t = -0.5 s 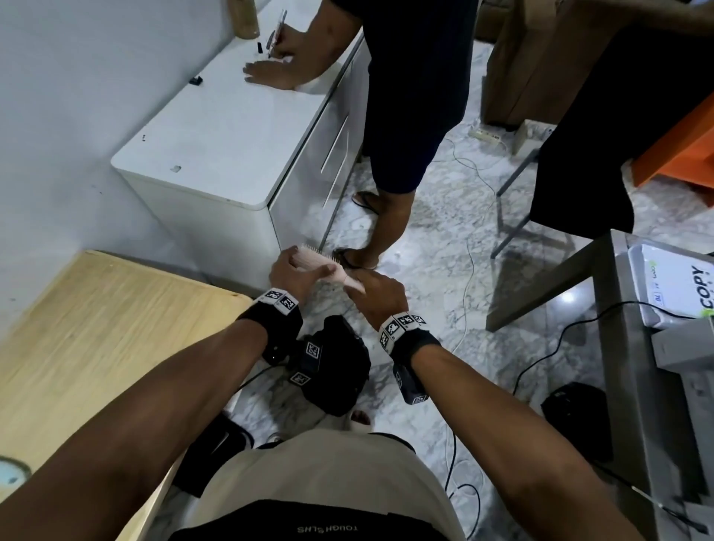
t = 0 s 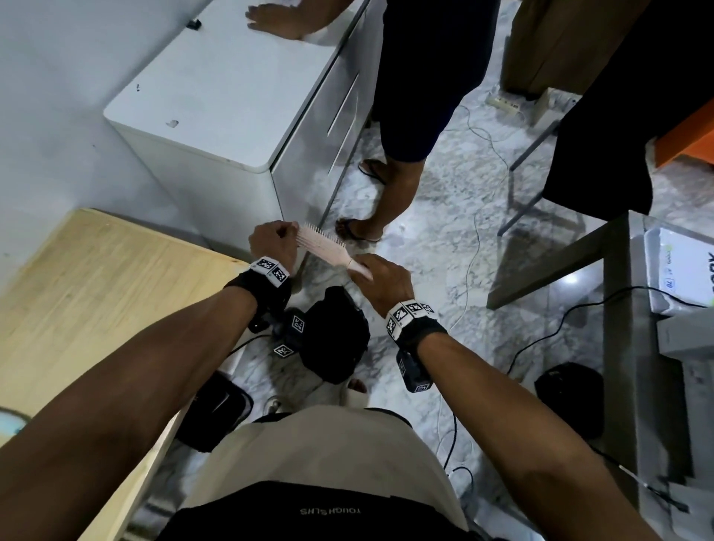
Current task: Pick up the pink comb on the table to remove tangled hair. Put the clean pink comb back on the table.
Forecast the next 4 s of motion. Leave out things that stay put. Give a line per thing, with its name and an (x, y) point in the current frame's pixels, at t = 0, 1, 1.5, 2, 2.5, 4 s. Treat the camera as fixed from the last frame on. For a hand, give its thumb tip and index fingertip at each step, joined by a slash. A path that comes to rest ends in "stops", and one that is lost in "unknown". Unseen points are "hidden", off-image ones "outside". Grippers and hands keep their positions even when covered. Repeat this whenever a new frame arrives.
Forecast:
pink comb: (332, 252) (339, 274) (346, 275) (375, 279) (366, 282) outside
left hand: (296, 221)/(295, 231) (342, 261)/(311, 252) (315, 250)/(314, 251) (317, 275)/(322, 280) (334, 305)/(320, 318) outside
right hand: (350, 272)/(356, 260) (356, 290)/(358, 280) (365, 290)/(366, 279) (393, 295)/(395, 284) (383, 299)/(383, 290) (20, 370)/(35, 356)

